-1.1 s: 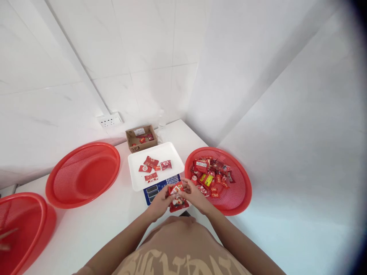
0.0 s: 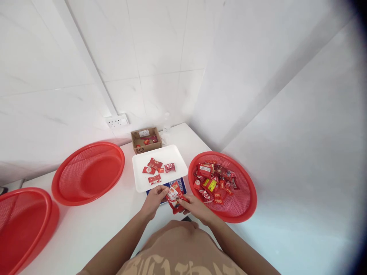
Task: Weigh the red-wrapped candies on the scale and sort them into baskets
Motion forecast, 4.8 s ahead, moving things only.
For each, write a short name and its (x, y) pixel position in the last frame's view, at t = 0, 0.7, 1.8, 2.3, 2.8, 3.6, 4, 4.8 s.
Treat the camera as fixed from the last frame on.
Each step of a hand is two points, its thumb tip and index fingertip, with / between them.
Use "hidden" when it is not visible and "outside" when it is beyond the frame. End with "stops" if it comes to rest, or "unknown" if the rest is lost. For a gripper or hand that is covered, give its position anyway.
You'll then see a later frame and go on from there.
large red and white snack packet: (175, 198) (177, 200) (175, 207) (177, 206) (204, 184) stops
red candy with round logo: (149, 170) (149, 170) (149, 170) (149, 170) (144, 167) (138, 162) (96, 180) (89, 184)
left hand: (170, 188)/(169, 192) (172, 194)/(168, 196) (173, 190)/(168, 194) (175, 193)/(171, 195) (162, 180)/(159, 165) (143, 163)/(145, 162) (118, 162)/(111, 157) (165, 167)/(165, 167)

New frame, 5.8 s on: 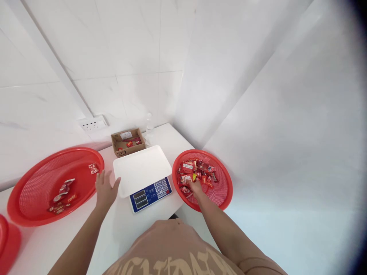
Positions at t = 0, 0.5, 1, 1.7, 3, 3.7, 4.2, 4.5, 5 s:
large red and white snack packet: (186, 180) (192, 181) (198, 183) (196, 169) (193, 182) stops
red and yellow snack packet: (196, 179) (197, 178) (194, 170) (135, 176) stops
left hand: (117, 177)/(111, 171) (136, 185)/(134, 178) (147, 188)/(146, 180) (133, 175)/(136, 174) (135, 188)/(136, 188) (137, 192)/(137, 192) (142, 194)/(142, 192) (143, 194)/(142, 192) unknown

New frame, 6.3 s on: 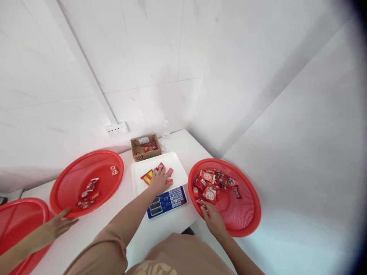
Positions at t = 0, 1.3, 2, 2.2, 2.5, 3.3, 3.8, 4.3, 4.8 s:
red and yellow snack packet: (149, 177) (149, 177) (144, 179) (147, 176) hidden hidden (109, 204) stops
red plastic basket: (17, 231) hidden (92, 194) stops
small orange-red candy: (170, 181) (158, 188) (158, 188) (158, 188) (158, 188) (158, 188) (158, 188) (123, 179) (122, 185)
small dark red candy: (161, 166) (157, 170) (157, 170) (159, 169) hidden hidden (119, 179) stops
right hand: (202, 206)/(200, 202) (202, 207)/(199, 203) (202, 207)/(199, 203) (202, 206)/(199, 203) (202, 206)/(199, 203) (202, 207)/(199, 203) (202, 207)/(199, 203) (209, 198)/(210, 190) (215, 203)/(217, 195)

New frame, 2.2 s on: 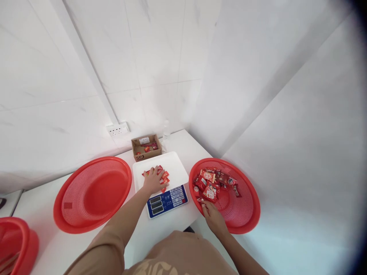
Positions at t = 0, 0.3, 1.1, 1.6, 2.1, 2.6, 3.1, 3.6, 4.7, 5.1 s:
red and yellow snack packet: (148, 176) hidden hidden (110, 204) stops
small orange-red candy: (163, 188) (163, 188) (163, 188) (163, 188) (126, 177) (124, 185) (123, 190) stops
small dark red candy: (160, 168) hidden hidden (120, 179) stops
red candy with white emblem: hidden hidden hidden hidden hidden hidden hidden hidden (156, 171) (148, 173)
left hand: (168, 183)/(164, 170) (164, 176)/(162, 172) (117, 182)/(111, 174) (152, 181)/(155, 174) (125, 178)/(126, 173) (136, 186)/(136, 180) (158, 190)/(159, 185) (161, 191)/(163, 187) (156, 176)/(154, 173) (155, 193)/(156, 182)
right hand: (204, 205)/(200, 201) (203, 204)/(200, 201) (204, 205)/(200, 202) (204, 205)/(200, 202) (209, 196)/(210, 189) (216, 202)/(217, 194) (211, 184)/(215, 175) (215, 189)/(214, 185) (162, 173)/(166, 167) (199, 183)/(198, 176)

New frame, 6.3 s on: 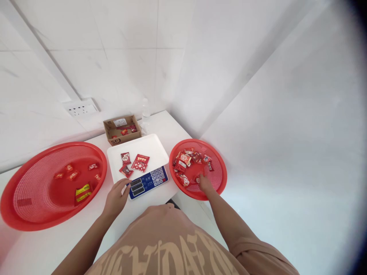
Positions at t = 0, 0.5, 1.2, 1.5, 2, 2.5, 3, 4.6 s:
square red patterned packet: (140, 163) (140, 163) (140, 163) (140, 163) (140, 163) (140, 163) (143, 159) (143, 154)
left hand: (130, 185)/(131, 182) (130, 187)/(133, 184) (135, 180)/(134, 171) (126, 173)/(123, 165) (102, 193)/(105, 185) (139, 167)/(131, 155) (150, 163)/(143, 154) (147, 158)/(142, 154)
right hand: (197, 180)/(198, 177) (177, 162)/(177, 162) (178, 179)/(177, 174) (175, 185)/(176, 176) stops

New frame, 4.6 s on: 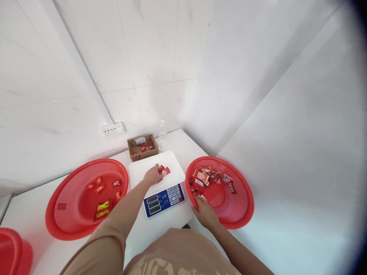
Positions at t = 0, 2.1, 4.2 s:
red snack packet with white label: (202, 177) (202, 177) (153, 183)
left hand: (164, 174)/(160, 170) (161, 196)/(160, 187) (156, 188)/(152, 182)
right hand: (194, 206)/(194, 196) (205, 194)/(206, 187) (201, 187)/(201, 182)

